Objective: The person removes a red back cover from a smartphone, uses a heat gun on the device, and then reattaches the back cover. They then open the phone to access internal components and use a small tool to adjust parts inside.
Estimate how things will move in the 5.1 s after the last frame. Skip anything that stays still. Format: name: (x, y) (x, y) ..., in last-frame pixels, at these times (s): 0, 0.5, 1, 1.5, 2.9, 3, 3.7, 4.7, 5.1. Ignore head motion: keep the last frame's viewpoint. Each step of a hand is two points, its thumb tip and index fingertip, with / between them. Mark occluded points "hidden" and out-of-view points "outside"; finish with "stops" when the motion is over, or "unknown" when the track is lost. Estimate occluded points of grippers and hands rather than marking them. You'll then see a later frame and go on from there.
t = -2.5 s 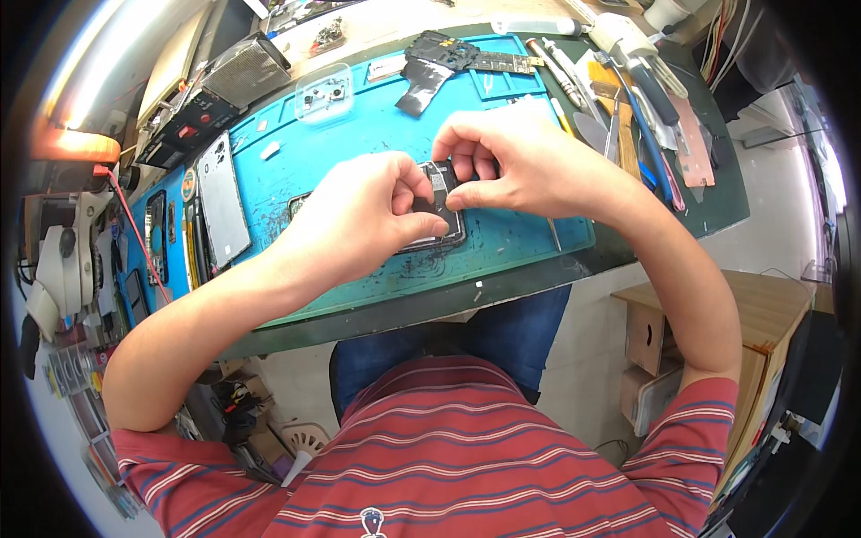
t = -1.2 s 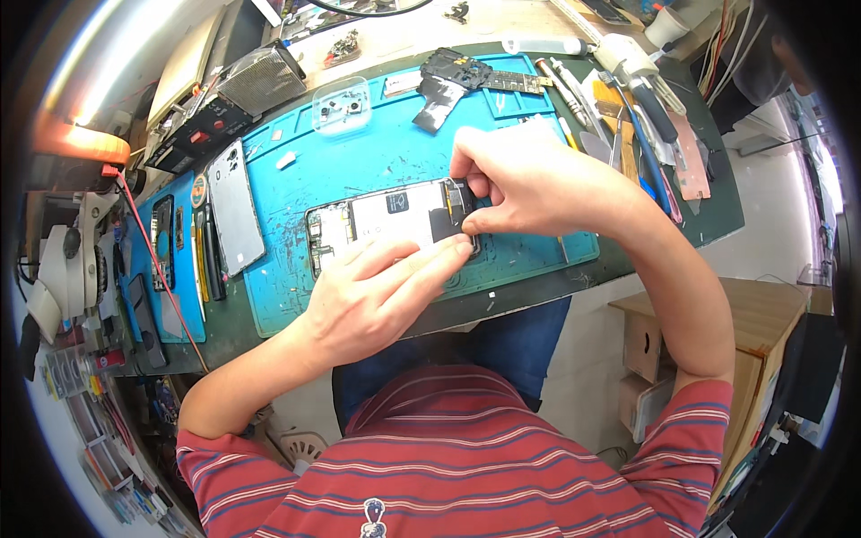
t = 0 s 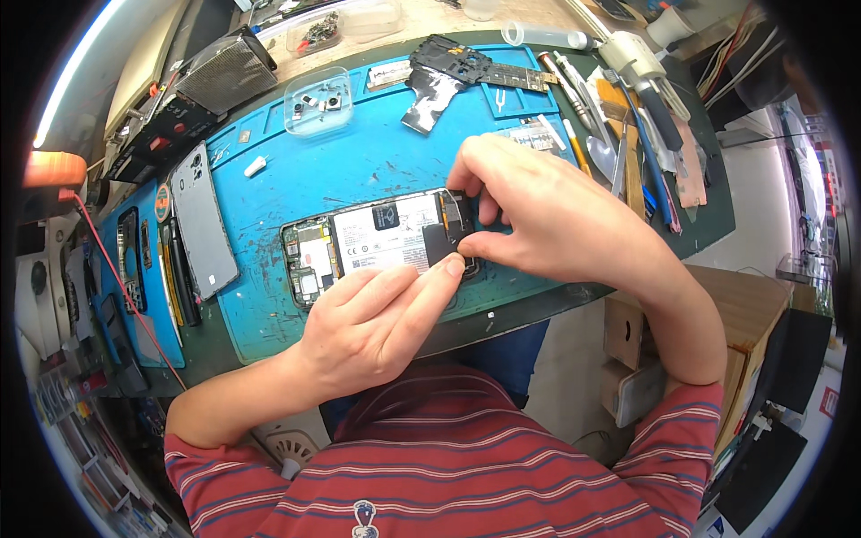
left hand: (396, 300)/(450, 260) (405, 298)/(444, 255) (395, 299)/(452, 256) (417, 301)/(445, 260) (418, 237)/(438, 151) (416, 237)/(436, 151) (432, 311)/(456, 259) (417, 302)/(437, 262) (419, 304)/(440, 261)

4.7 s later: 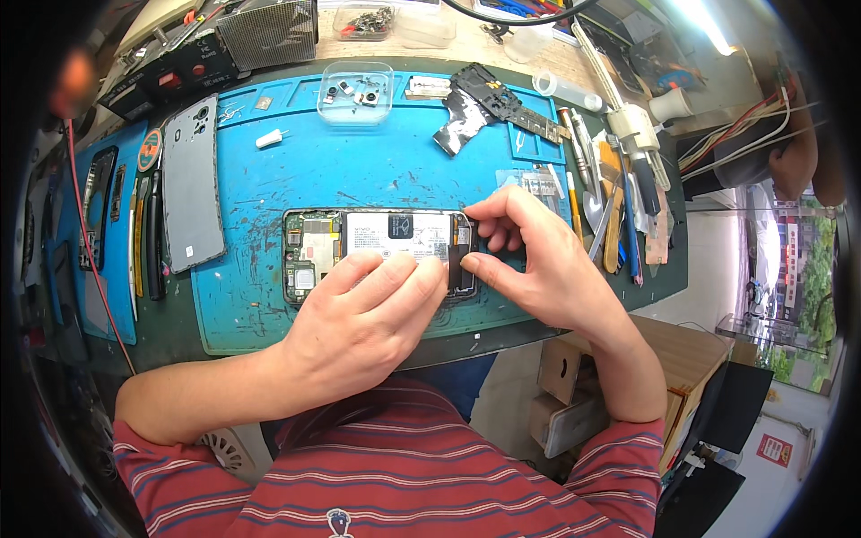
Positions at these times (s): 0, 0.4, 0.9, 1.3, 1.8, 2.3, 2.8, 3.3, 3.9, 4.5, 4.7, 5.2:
black phone speaker cover: (460, 253) (460, 254) (463, 254) (458, 256) (458, 257) (449, 256) (445, 254) (443, 261) (444, 261) (444, 261) (443, 263) (449, 246)
left hand: (401, 314)/(432, 279) (403, 316)/(436, 278) (400, 318)/(434, 282) (403, 320)/(430, 280) (423, 333)/(453, 272) (389, 250)/(428, 228) (399, 238)/(421, 229) (400, 233)/(431, 229) (406, 237)/(435, 230) (411, 237)/(440, 232) (407, 234)/(438, 231) (377, 261)/(422, 245)
right hand: (470, 264)/(476, 219) (469, 267)/(476, 217) (460, 280)/(471, 215) (461, 285)/(467, 222) (498, 294)/(482, 249) (482, 298)/(477, 260) (475, 300)/(476, 260) (472, 299)/(476, 254) (472, 297)/(475, 260) (469, 308)/(472, 276) (469, 306)/(466, 270) (461, 306)/(461, 270)

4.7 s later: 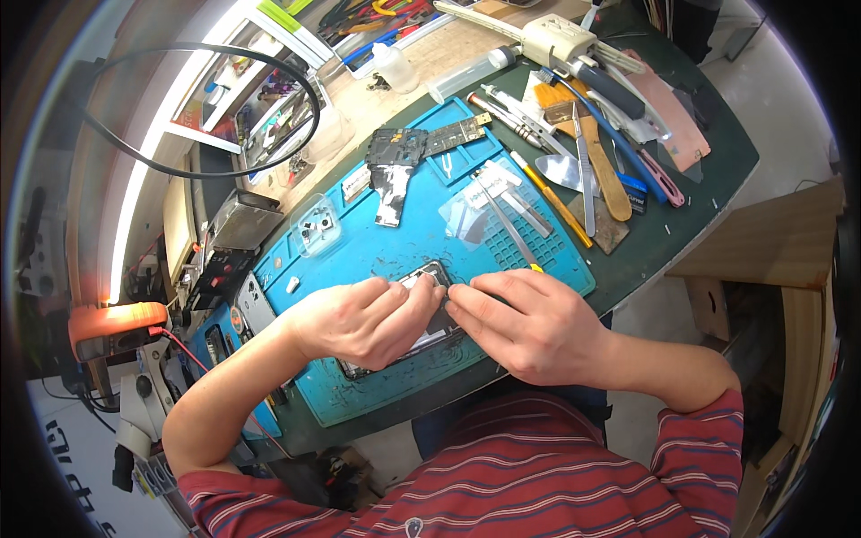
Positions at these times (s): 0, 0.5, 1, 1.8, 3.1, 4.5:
black phone speaker cover: (440, 309) (441, 292) (450, 289) (446, 297) stops
silver precision screwdriver: (504, 120) (504, 120) (504, 120) (515, 82) (359, 178) (378, 212)
small clear plastic parts box: (318, 226) (318, 226) (318, 226) (318, 226) (323, 227) (337, 244)
left hand: (408, 299)/(428, 284) (401, 328)/(423, 301) (443, 328)/(440, 282) (313, 252)/(303, 244) (331, 256)/(320, 243) (367, 279)/(367, 269)
right hand: (487, 332)/(466, 304) (481, 334)/(461, 306) (573, 163)/(575, 155) (485, 100)/(495, 75) (346, 192)/(321, 163) (361, 214)/(327, 173)

